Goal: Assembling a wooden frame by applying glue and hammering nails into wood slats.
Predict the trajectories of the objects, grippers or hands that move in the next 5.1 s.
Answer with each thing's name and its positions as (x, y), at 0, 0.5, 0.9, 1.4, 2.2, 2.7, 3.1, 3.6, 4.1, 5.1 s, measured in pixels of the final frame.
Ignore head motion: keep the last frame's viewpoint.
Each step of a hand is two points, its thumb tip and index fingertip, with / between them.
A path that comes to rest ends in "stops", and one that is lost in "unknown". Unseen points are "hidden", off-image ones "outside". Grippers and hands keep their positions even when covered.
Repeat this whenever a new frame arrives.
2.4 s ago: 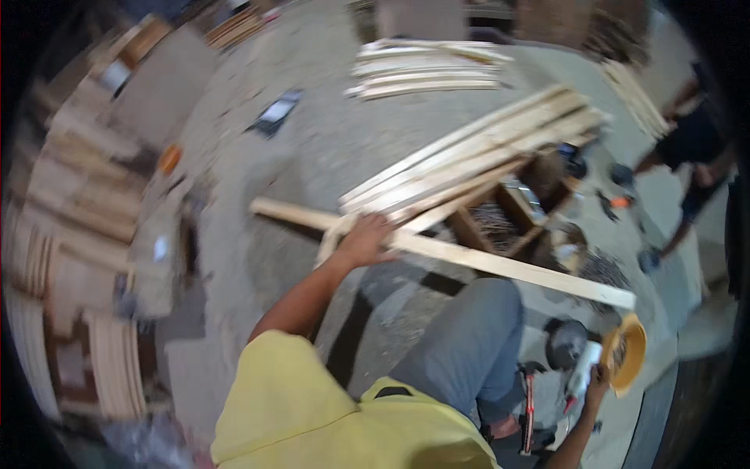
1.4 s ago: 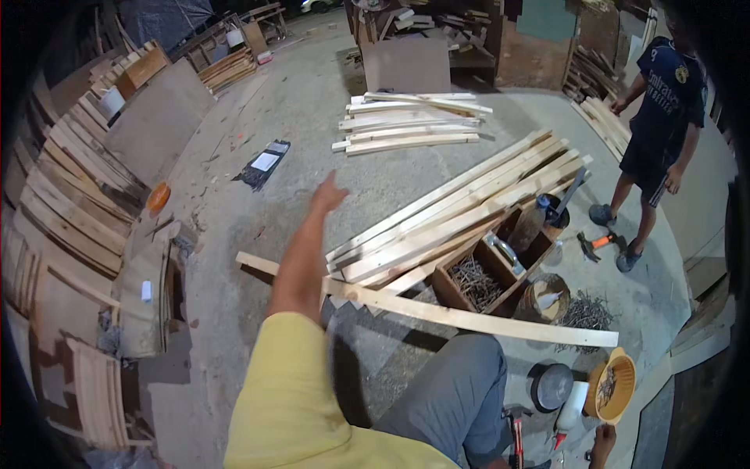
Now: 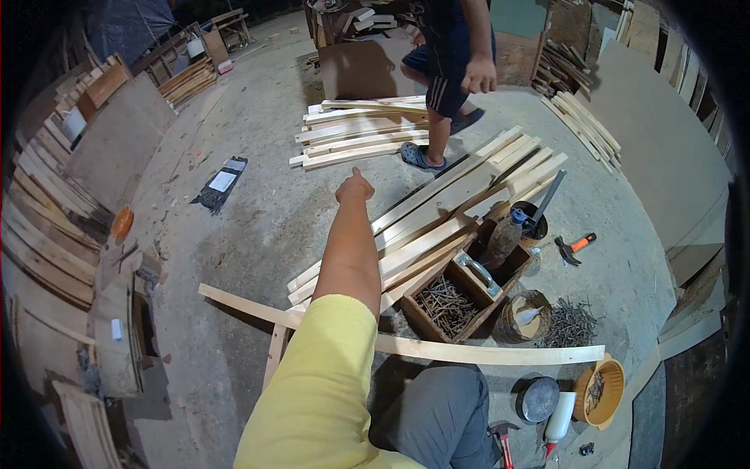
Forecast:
short curved wooden slat: hidden hidden hidden hidden (199, 60) (193, 24) (261, 83) (684, 413) (646, 431) (646, 432)
left hand: (365, 193)/(350, 168) (352, 196)/(338, 174) (343, 201)/(330, 189) (333, 223)/(324, 218) (248, 131)/(195, 143) (268, 104)/(241, 108) (381, 257)/(412, 264) (536, 458)/(535, 441) outside (554, 392)/(566, 366)
right hand: outside outside outside outside outside (585, 468)/(582, 466) (601, 446)/(601, 445) (604, 455)/(623, 429) (618, 449)/(606, 424) (605, 440)/(599, 432)

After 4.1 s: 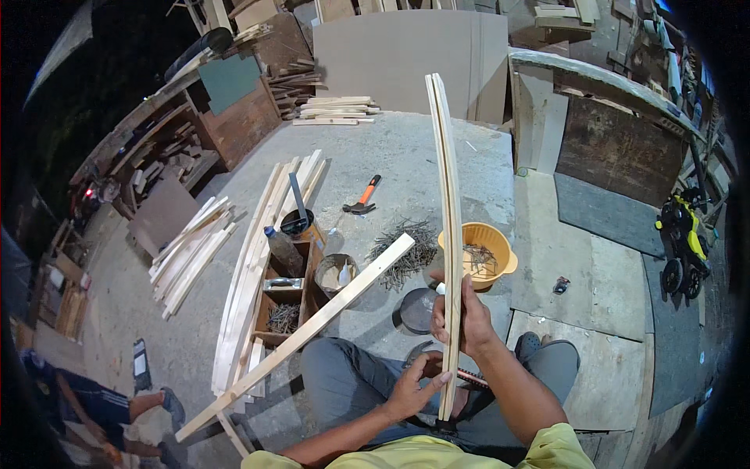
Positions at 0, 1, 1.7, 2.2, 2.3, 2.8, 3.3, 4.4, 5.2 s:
long wooden slat with attached crosspiece: (307, 332) (307, 332) (301, 280) (242, 259) (243, 257) (260, 265) (278, 280) (271, 276) (253, 264)
short curved wooden slat: (451, 240) (467, 239) (521, 203) (357, 293) (325, 305) (290, 311) (295, 334) (286, 338) (263, 340)
left hand: (447, 375)/(445, 359) (396, 298)/(380, 275) (362, 225)/(350, 224) (298, 182)/(303, 177) (295, 184)/(302, 176) (323, 211)/(323, 199) (351, 239)/(345, 229) (348, 241)/(345, 227) (350, 239)/(343, 223)
right hand: (473, 274)/(432, 274) (457, 283)/(452, 282) (460, 266)/(461, 249) (306, 361)/(304, 346) (288, 371)/(285, 359) (277, 371)/(268, 369) (288, 371)/(280, 361) (290, 373)/(283, 363) (282, 379)/(277, 368)

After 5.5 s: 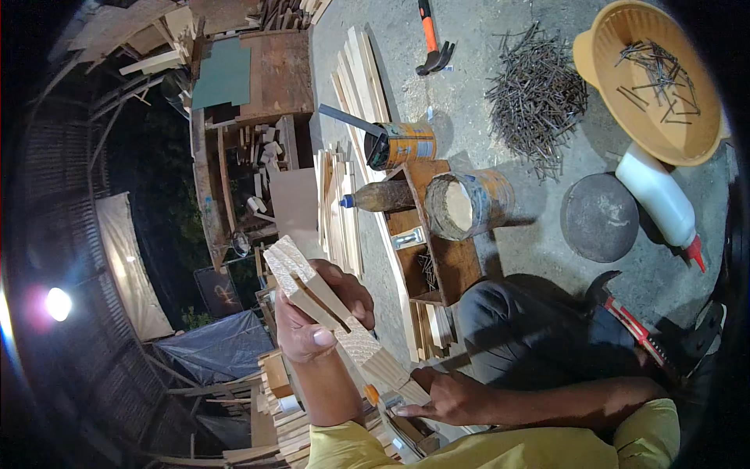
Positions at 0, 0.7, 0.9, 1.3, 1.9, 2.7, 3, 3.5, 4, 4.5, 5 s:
long wooden slat with attached crosspiece: (316, 298) (316, 300) (320, 303) (320, 298) (299, 351) (304, 352) (289, 366) (278, 364) (266, 358) (267, 326) (263, 309)
short curved wooden slat: (381, 363) (385, 364) (387, 364) (391, 356) (463, 316) (732, 252) hidden hidden (386, 342) (379, 341) (368, 350)
left hand: (323, 342)/(329, 265) (322, 348)/(329, 270) (327, 351)/(328, 272) (327, 344)/(328, 267) (266, 309)/(270, 245) (243, 317)/(249, 264) (234, 335)/(238, 284) (234, 337)/(229, 273) (238, 340)/(235, 273) (267, 356)/(264, 264) (269, 348)/(262, 263)
right hand: (402, 414)/(410, 379) (401, 416)/(411, 382) (402, 416)/(413, 384) (403, 415)/(412, 383) (445, 389)/(453, 370) unknown

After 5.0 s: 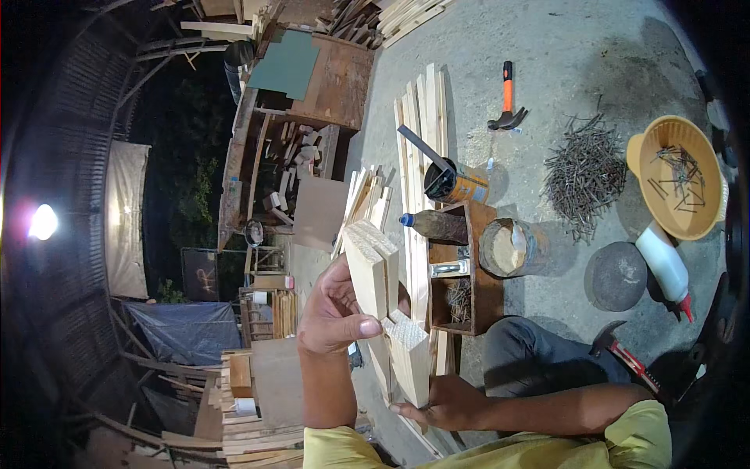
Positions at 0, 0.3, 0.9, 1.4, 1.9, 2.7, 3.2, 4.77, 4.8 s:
long wooden slat with attached crosspiece: (376, 287) (371, 290) (366, 291) (365, 291) (363, 291) (368, 288) (393, 301) (497, 254) (501, 250)
short curved wooden slat: (410, 360) (406, 361) (403, 363) (403, 364) (401, 363) (406, 361) (427, 353) (663, 342) (664, 338)
left hand: (376, 328)/(381, 242) (367, 322)/(377, 242) (364, 322)/(374, 242) (366, 323)/(373, 241) (365, 322)/(377, 242) (373, 333)/(377, 241) (366, 296)/(388, 241) (537, 205)/(519, 166) (540, 206)/(521, 165)

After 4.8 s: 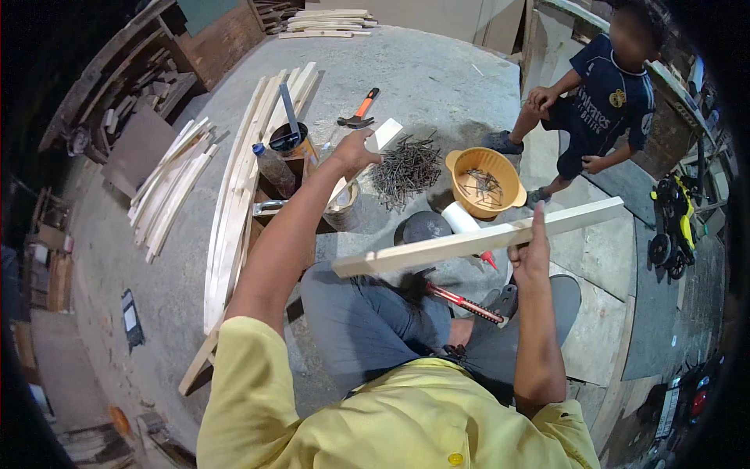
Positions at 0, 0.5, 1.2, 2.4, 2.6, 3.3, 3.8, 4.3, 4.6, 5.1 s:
long wooden slat with attached crosspiece: (334, 193) (277, 263) (256, 278) stops
short curved wooden slat: (486, 238) (495, 243) (341, 186) (314, 197) (361, 198) (444, 185) (445, 187) (458, 190) stops
white glue bottle with red nozzle: (463, 224) (463, 224) (465, 226) (547, 143) (556, 124) outside outside outside outside outside
left hand: (383, 160)/(374, 135) (373, 168)/(363, 145) (239, 180)/(266, 172) (351, 207)/(355, 185) (394, 223)/(396, 195) (457, 212)/(459, 173) (460, 214)/(461, 173) (468, 215)/(467, 177) stops
right hand: (541, 204)/(522, 221) (565, 220)/(542, 235) (465, 236)/(477, 212) (547, 140)/(548, 112) (559, 131)/(553, 93) unknown

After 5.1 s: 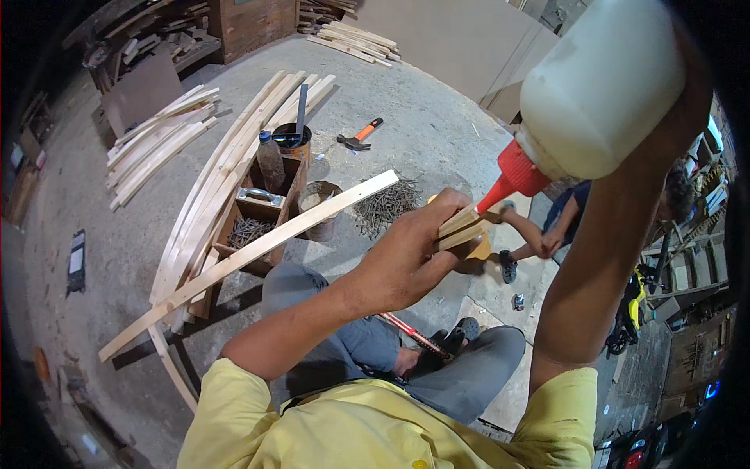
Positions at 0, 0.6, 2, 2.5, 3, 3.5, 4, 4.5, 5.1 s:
short curved wooden slat: (462, 227) (460, 223) (448, 226) (449, 226) (448, 226) (425, 209) (351, 192) (402, 208) (520, 210)
white glue bottle with red nozzle: (595, 101) (603, 112) (583, 82) (585, 76) (579, 74) (547, 122) (427, 268) (455, 271) (455, 271)
left hand: (467, 247)/(477, 219) (471, 246)/(473, 215) (450, 249)/(462, 217) (447, 251)/(460, 218) (449, 252)/(459, 218) (442, 230)/(443, 199) (351, 141)/(373, 137) (405, 131)/(427, 143) (376, 198)/(366, 182)

